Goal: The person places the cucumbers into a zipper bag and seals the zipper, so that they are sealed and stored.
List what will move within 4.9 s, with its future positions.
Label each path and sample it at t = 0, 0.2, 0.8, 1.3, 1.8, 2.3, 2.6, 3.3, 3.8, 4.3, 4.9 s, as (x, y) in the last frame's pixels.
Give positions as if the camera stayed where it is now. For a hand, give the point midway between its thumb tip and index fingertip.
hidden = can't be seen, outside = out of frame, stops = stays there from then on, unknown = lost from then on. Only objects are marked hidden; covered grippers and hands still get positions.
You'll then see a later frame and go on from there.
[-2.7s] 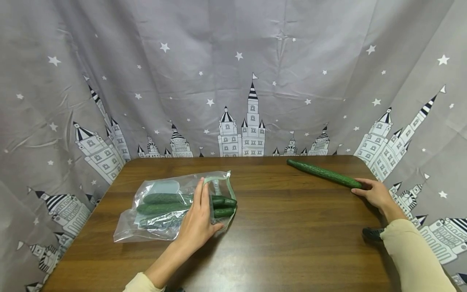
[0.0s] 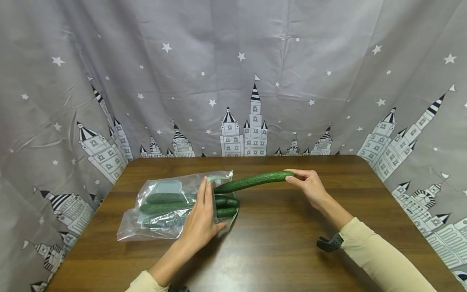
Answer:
long green cucumber: (254, 180) (243, 181) (218, 184) (197, 188) (192, 191) (190, 189) (176, 194) stops
left hand: (211, 203) (211, 202) (211, 202) (212, 202) (213, 202) (214, 203) (214, 204) (229, 213) (236, 216) (228, 204) (223, 169)
right hand: (275, 174) (263, 175) (239, 178) (225, 183) (221, 185) (216, 189) (225, 183) (234, 176) (229, 180) (225, 186) (226, 187)

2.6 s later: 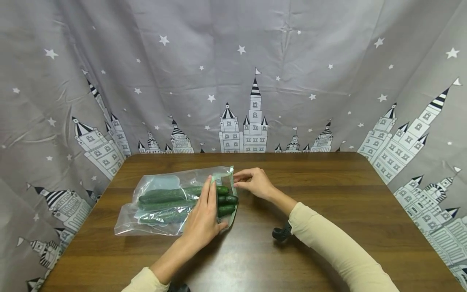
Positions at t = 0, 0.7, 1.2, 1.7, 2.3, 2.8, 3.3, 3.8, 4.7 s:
left hand: (214, 202) (229, 211) (236, 214) (227, 201) (222, 166) (218, 171) (219, 171) (217, 170) (218, 166)
right hand: (225, 181) (233, 174) (228, 178) (225, 183) (225, 184) (223, 183) (222, 171) (221, 180) (221, 184)

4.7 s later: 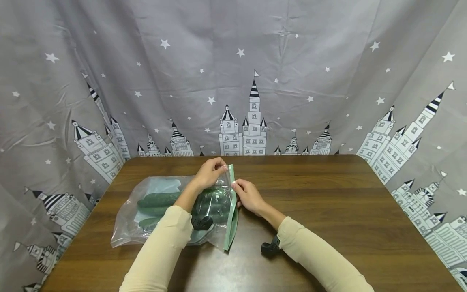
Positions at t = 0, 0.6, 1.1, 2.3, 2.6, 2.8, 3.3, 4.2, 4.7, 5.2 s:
left hand: (219, 169) (218, 167) (216, 165) (215, 164) (214, 164) (214, 163) (215, 162) (214, 161) (216, 160) (218, 162)
right hand: (222, 187) (223, 194) (223, 195) (223, 205) (223, 209) (224, 211) (224, 211) (227, 218) (228, 223) (228, 228)

